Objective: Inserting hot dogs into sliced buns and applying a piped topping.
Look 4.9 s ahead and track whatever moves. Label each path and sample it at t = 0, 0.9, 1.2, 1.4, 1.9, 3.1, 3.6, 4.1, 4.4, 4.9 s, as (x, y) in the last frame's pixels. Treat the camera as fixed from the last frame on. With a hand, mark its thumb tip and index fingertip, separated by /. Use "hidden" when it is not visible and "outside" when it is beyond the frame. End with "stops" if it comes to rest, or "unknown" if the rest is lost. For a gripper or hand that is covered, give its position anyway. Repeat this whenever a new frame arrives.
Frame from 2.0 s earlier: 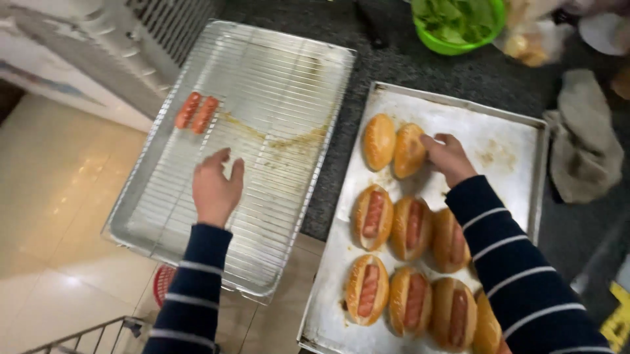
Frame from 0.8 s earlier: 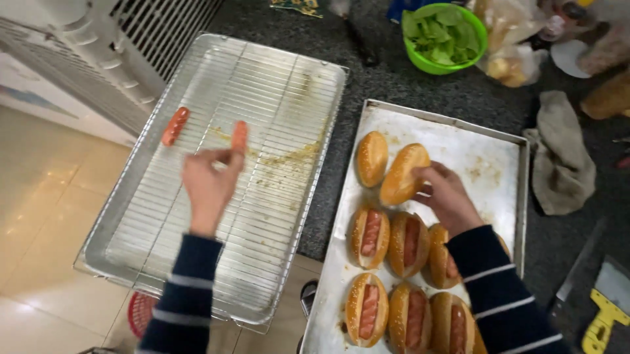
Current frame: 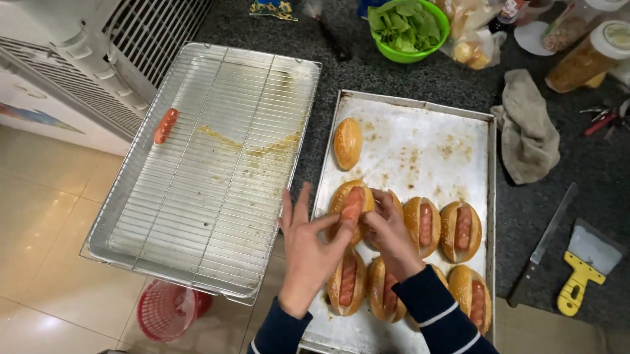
scored hot dog sausage: (351, 210) (375, 213) (409, 191) (436, 166) (447, 168) stops
scored hot dog sausage: (165, 126) (165, 126) (165, 126) (165, 126) (165, 126) (173, 123) (256, 136) (334, 182) (340, 184) (354, 185)
sliced sesame bun: (351, 208) (376, 214) (408, 195) (433, 170) (443, 172) stops
sliced sesame bun: (348, 144) (348, 144) (348, 144) (348, 144) (348, 144) (345, 140) (331, 158) (335, 187) (344, 189) (356, 187)
left hand: (354, 224)/(349, 218) (365, 217)/(354, 212) (386, 175)/(385, 178) (424, 156)/(413, 160) (426, 157)/(408, 163) (176, 136)/(163, 133) (254, 154)/(255, 153) (333, 196)/(331, 194) (340, 202)/(335, 191) (354, 196)/(347, 188)
right hand: (359, 214)/(360, 192) (387, 216)/(390, 191) (428, 191)/(433, 178) (450, 166)/(450, 157) (459, 159)/(462, 158) (338, 128)/(361, 133) (335, 154)/(344, 144) (345, 193)/(349, 168) (354, 192)/(357, 172) (365, 191)/(373, 170)

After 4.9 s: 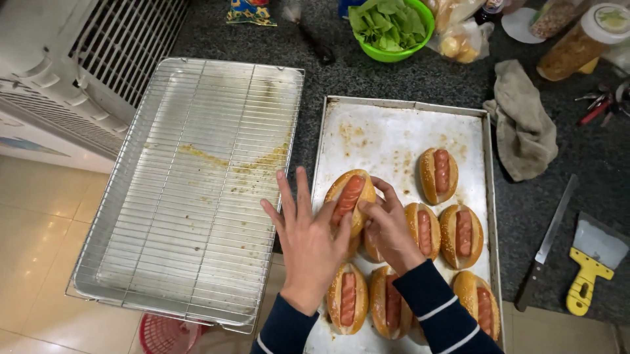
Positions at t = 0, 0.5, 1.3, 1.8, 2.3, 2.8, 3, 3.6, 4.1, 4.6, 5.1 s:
scored hot dog sausage: (348, 199) (375, 166) (399, 168) stops
sliced sesame bun: (349, 202) (375, 171) (401, 173) stops
yellow-handled scraper: (591, 264) (591, 264) (591, 264) (596, 256) (577, 245) (606, 229) stops
long serrated knife: (547, 241) (547, 241) (547, 241) (547, 241) (550, 229) (567, 218) stops
grey cloth: (521, 121) (521, 121) (521, 121) (521, 121) (521, 121) (531, 108) (504, 118) (588, 144) outside outside (560, 148)
left hand: (348, 213)/(340, 204) (358, 160)/(354, 157) (398, 158)/(381, 147) (504, 235)/(481, 206) (527, 276)/(529, 238) (527, 151)/(516, 123) (498, 130)/(486, 114) (586, 133)/(578, 137) outside/(624, 134) (611, 102)/(607, 114) (543, 124)/(545, 123)
right hand: (360, 204)/(367, 179) (385, 162)/(399, 157) (490, 176)/(504, 186) (549, 269)/(584, 251) (555, 272)/(572, 245) (605, 223)/(618, 209) outside (588, 126)/(570, 120) outside/(587, 109) (625, 106)/(570, 101) (549, 136)/(544, 131)

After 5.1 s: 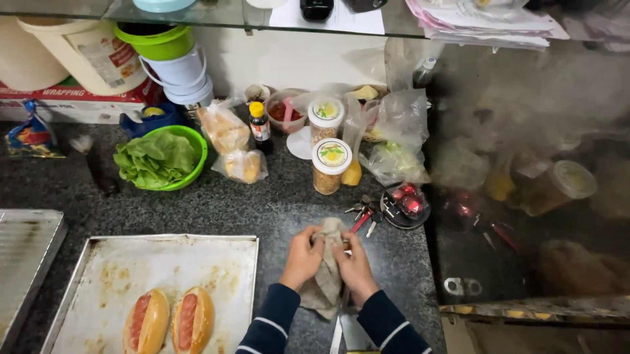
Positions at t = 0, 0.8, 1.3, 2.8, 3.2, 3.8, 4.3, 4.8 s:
clear piping bag of white sauce: hidden hidden (355, 93) outside outside outside outside outside
left hand: (321, 237)/(326, 233) (296, 109)/(292, 81) (359, 55)/(360, 47) outside outside outside outside outside
right hand: (334, 244)/(334, 238) (348, 235)/(348, 213) (368, 220)/(366, 203) (264, 342)/outside outside outside outside outside

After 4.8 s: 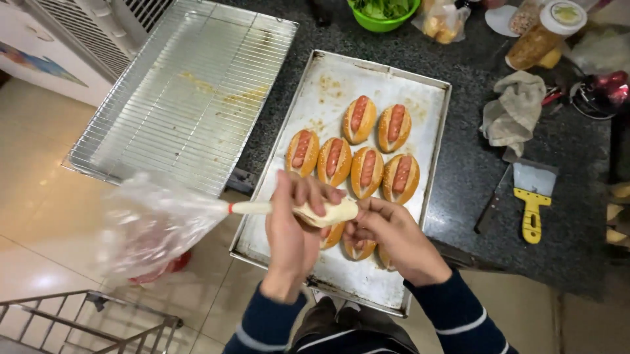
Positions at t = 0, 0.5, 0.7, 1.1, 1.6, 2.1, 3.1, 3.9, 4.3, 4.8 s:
clear piping bag of white sauce: (258, 207) (251, 205) (239, 193) (211, 198) (199, 198) (230, 206) (209, 232) (259, 219) (261, 225) (248, 245)
left hand: (280, 170)/(308, 209) (248, 171)/(279, 219) (236, 161)/(264, 200) (224, 158)/(253, 204) (221, 170)/(251, 205) (250, 175)/(276, 207) (231, 200)/(261, 231) (282, 187)/(306, 217) (286, 193)/(312, 222) (269, 210)/(298, 238)
right hand: (352, 210)/(347, 221) (355, 221)/(357, 231) (344, 214)/(339, 205) (323, 207)/(319, 214) (342, 196)/(337, 203) (360, 199)/(353, 206) (349, 200)/(343, 207) (387, 209)/(380, 215) (392, 210)/(383, 216) (387, 210)/(375, 216)

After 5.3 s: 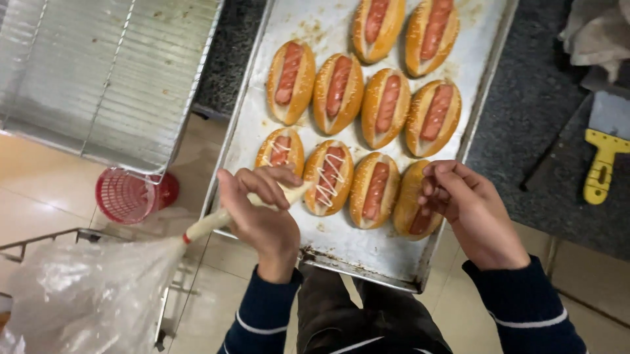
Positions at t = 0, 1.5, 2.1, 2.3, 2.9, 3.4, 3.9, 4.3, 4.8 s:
clear piping bag of white sauce: (199, 231) (268, 257) (381, 235) (350, 230) (349, 278) (322, 187) (393, 96) (386, 109) (343, 128)
left hand: (226, 176)/(277, 204) (286, 208)/(328, 238) (413, 184)/(432, 225) (389, 182)/(415, 222) (392, 225)/(410, 260) (348, 131)/(391, 177) (433, 43)/(451, 95) (425, 62)/(445, 110) (387, 87)/(416, 124)
right hand: (439, 166)/(426, 179) (470, 189)/(453, 194) (504, 202)/(487, 204) (503, 201)/(483, 204) (494, 196)/(480, 203) (503, 134)/(491, 133) (501, 142)/(482, 139) stops

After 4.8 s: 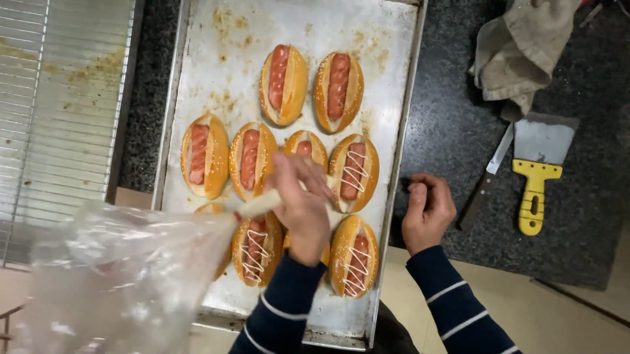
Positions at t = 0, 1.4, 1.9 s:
clear piping bag of white sauce: (249, 210) (345, 218) (544, 222)
left hand: (289, 161)/(325, 192) (461, 214)/(451, 304) (577, 266)/(545, 298)
right hand: (430, 183)/(414, 178) (455, 266)/(453, 274) (496, 297)/(481, 279)

